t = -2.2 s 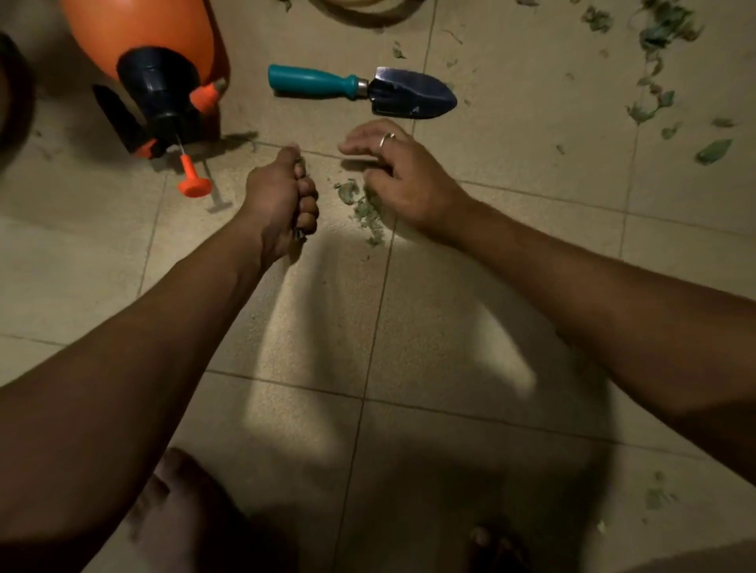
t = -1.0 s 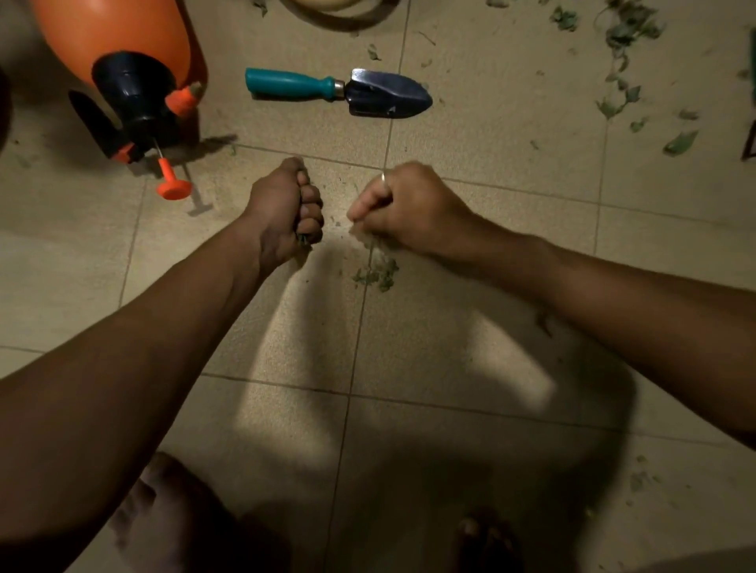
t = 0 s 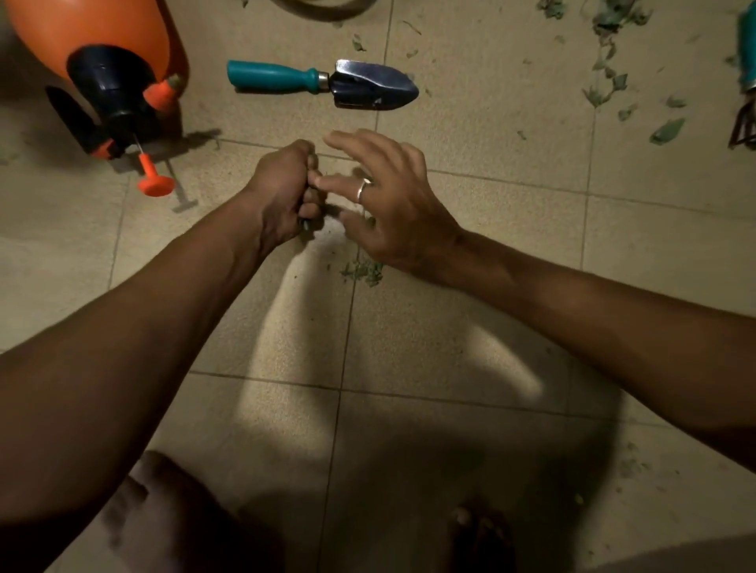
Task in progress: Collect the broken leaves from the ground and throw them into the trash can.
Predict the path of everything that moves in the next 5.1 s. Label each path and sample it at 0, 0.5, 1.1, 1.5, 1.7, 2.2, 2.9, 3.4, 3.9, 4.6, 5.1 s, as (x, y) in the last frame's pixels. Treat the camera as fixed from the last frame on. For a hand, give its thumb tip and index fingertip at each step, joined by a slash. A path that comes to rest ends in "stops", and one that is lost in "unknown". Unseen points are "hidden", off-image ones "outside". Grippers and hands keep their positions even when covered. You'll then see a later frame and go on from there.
handful of crushed green leaves: (306, 223) (273, 224) (268, 223) (255, 230) (255, 229) (234, 235) (246, 234) (243, 233) (248, 231) (329, 236) (317, 250)
left hand: (309, 154)/(313, 162) (268, 154)/(266, 164) (260, 153)/(255, 163) (250, 153)/(251, 169) (249, 152)/(248, 166) (222, 159)/(221, 176) (233, 158)/(233, 171) (233, 160)/(233, 171) (241, 160)/(240, 171) (336, 175)/(347, 176) (330, 197)/(338, 202)
right hand: (337, 213)/(321, 174) (326, 225)/(359, 132) (323, 177)/(302, 158) (370, 216)/(351, 182) (361, 191)/(380, 157) (292, 277)/(271, 236) (350, 201)/(336, 160) (336, 216)/(326, 215) (383, 261)/(378, 267) (333, 179)/(341, 165) (344, 214)/(328, 222)

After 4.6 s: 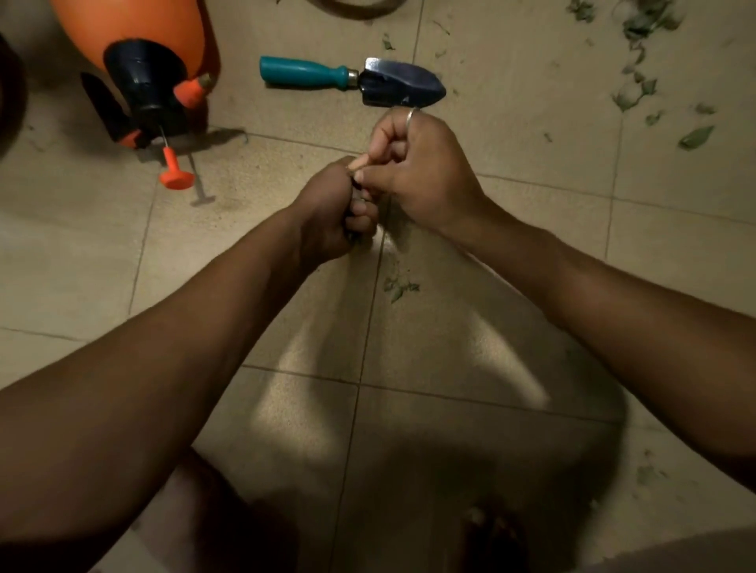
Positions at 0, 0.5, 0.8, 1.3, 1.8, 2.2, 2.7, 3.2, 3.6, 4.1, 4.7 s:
handful of crushed green leaves: (353, 232) (341, 245) (329, 238) (311, 227) (308, 227) (310, 227) (298, 225) (286, 220) (284, 222) (327, 230) (462, 256)
left hand: (364, 171)/(376, 173) (357, 193)/(366, 198) (335, 153)/(347, 174) (317, 164)/(315, 170) (312, 161)/(309, 168) (312, 161)/(310, 167) (295, 159)/(289, 165) (284, 154)/(285, 160) (284, 157)/(281, 163) (355, 152)/(355, 162) (507, 71)/(556, 82)
right hand: (365, 175)/(373, 161) (372, 209)/(355, 217) (376, 295)/(373, 213) (355, 231)/(383, 141) (370, 180)/(350, 164) (422, 210)/(412, 175) (360, 176)/(362, 151) (345, 236)/(343, 233) (374, 245)/(362, 253) (410, 247)/(408, 236) (547, 58)/(584, 67)

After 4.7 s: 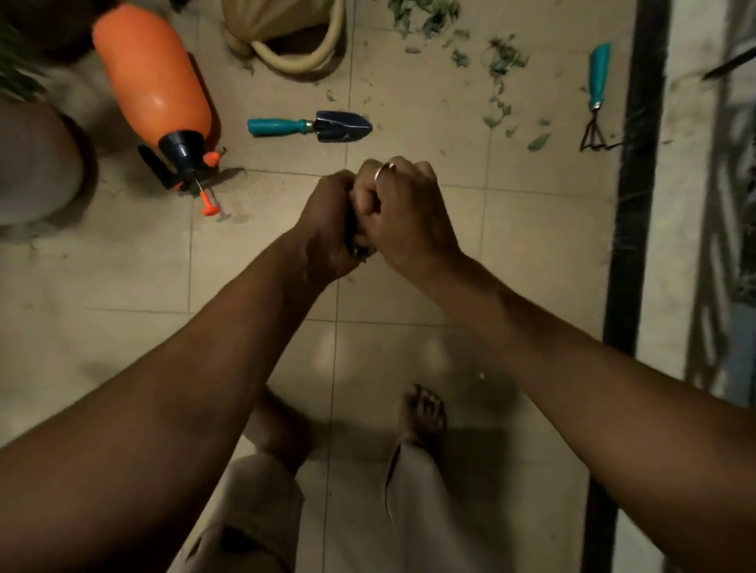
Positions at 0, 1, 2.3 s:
handful of crushed green leaves: (359, 252) outside outside
left hand: (362, 185)/(373, 195) (15, 539)/outside outside
right hand: (361, 198)/(364, 208) outside outside

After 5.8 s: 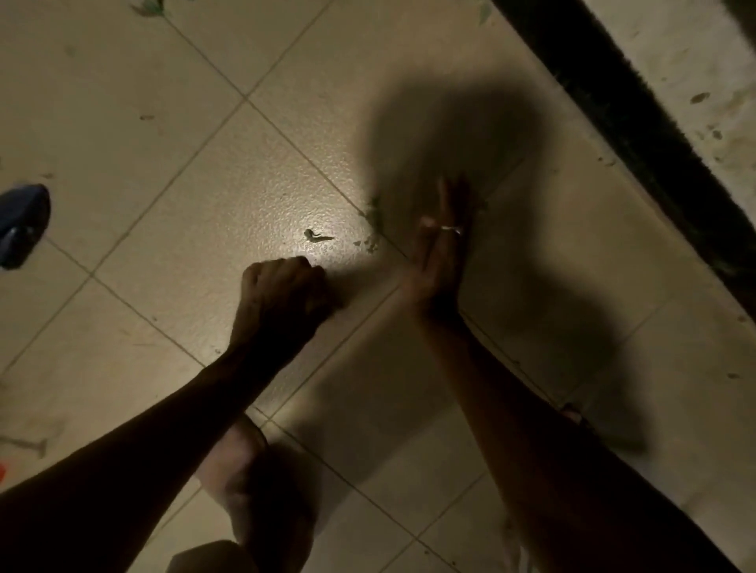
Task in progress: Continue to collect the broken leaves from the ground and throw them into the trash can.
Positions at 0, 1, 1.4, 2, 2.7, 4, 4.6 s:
small clump of leaf scraps: (371, 227) (286, 207) (267, 203) (262, 210) (221, 151) stops
left hand: (336, 305)/(328, 292) (264, 293)/(208, 254) (262, 296)/(215, 252) (229, 264)/(198, 264) (0, 76)/(79, 99) (5, 16)/(82, 38) (148, 36)/(228, 38)
right hand: (428, 216)/(443, 185) (291, 214)/(321, 183) unknown

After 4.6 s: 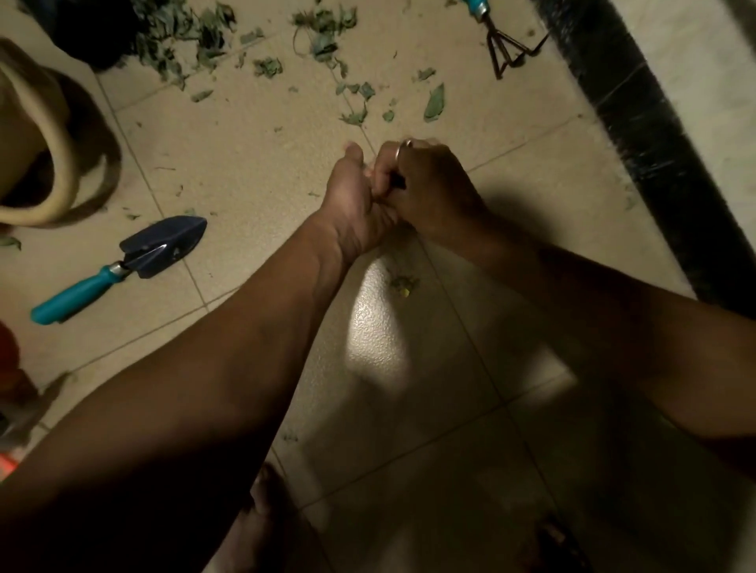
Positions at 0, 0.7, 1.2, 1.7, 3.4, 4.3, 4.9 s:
small clump of leaf scraps: (404, 285) (404, 285) (404, 285) (380, 231) hidden (378, 242) (358, 219)
left hand: (353, 146)/(412, 163) (321, 151)/(330, 176) (318, 148)/(330, 170) (299, 139)/(314, 162) (285, 148)/(303, 170) (314, 159)/(320, 183) (317, 156)/(323, 182)
right hand: (375, 185)/(377, 189) (369, 270)/(379, 170) unknown

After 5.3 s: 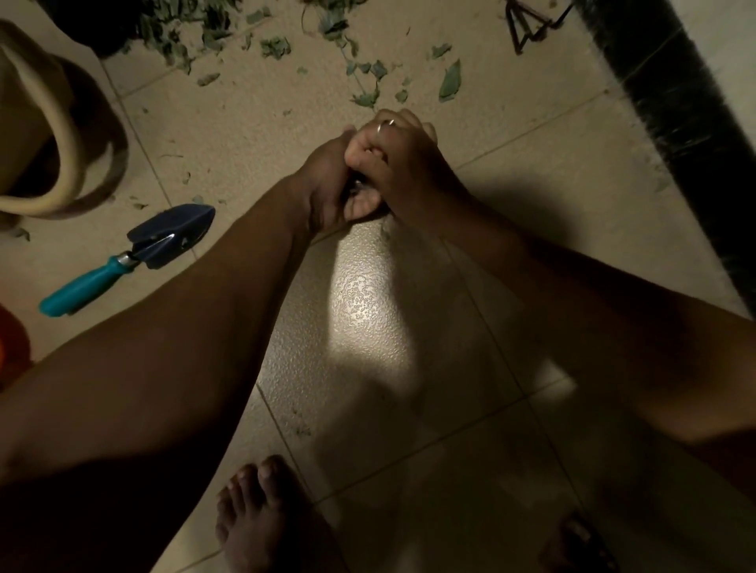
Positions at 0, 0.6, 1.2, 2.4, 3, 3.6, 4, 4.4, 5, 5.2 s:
bunch of broken green leaves: (391, 85) (391, 85) (391, 85) (391, 85) (343, 72) (287, 57) (300, 19) (249, 82) hidden hidden
left hand: (351, 129)/(388, 167) (331, 142)/(358, 164) (317, 148)/(314, 154) (300, 128)/(328, 155) (230, 104)/(268, 138) (250, 71)/(283, 114) (245, 68)/(273, 109) (238, 49)/(276, 44) (238, 46)/(230, 44) (236, 48)/(230, 59)
right hand: (356, 151)/(355, 160) (374, 154)/(361, 156) (377, 225)/(387, 223) (392, 114)/(442, 57) (360, 85)/(348, 79) (292, 59)/(285, 49) (289, 15)/(284, 3) (230, 57)/(209, 52) outside (330, 16)/outside

